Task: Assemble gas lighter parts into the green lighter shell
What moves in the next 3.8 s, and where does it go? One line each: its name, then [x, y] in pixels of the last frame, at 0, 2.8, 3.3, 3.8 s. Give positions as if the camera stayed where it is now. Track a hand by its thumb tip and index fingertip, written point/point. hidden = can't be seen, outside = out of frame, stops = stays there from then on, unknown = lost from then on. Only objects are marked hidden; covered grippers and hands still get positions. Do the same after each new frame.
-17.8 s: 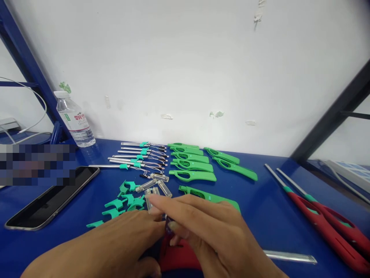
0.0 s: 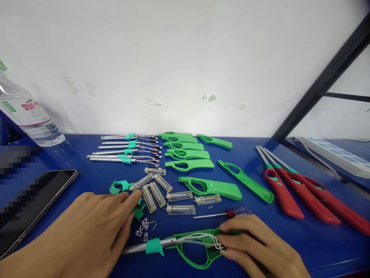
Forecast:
green lighter shell half: [213, 243] [223, 241] stops
metal nozzle tube with teal collar and wires: [154, 246] [171, 236] [169, 238] [173, 238]
teal plastic trigger: [138, 208] hidden [203, 247] [208, 247]
right hand: [223, 245]/[216, 242] [223, 247]/[212, 246] [228, 248]/[216, 246] [230, 249]/[216, 245]

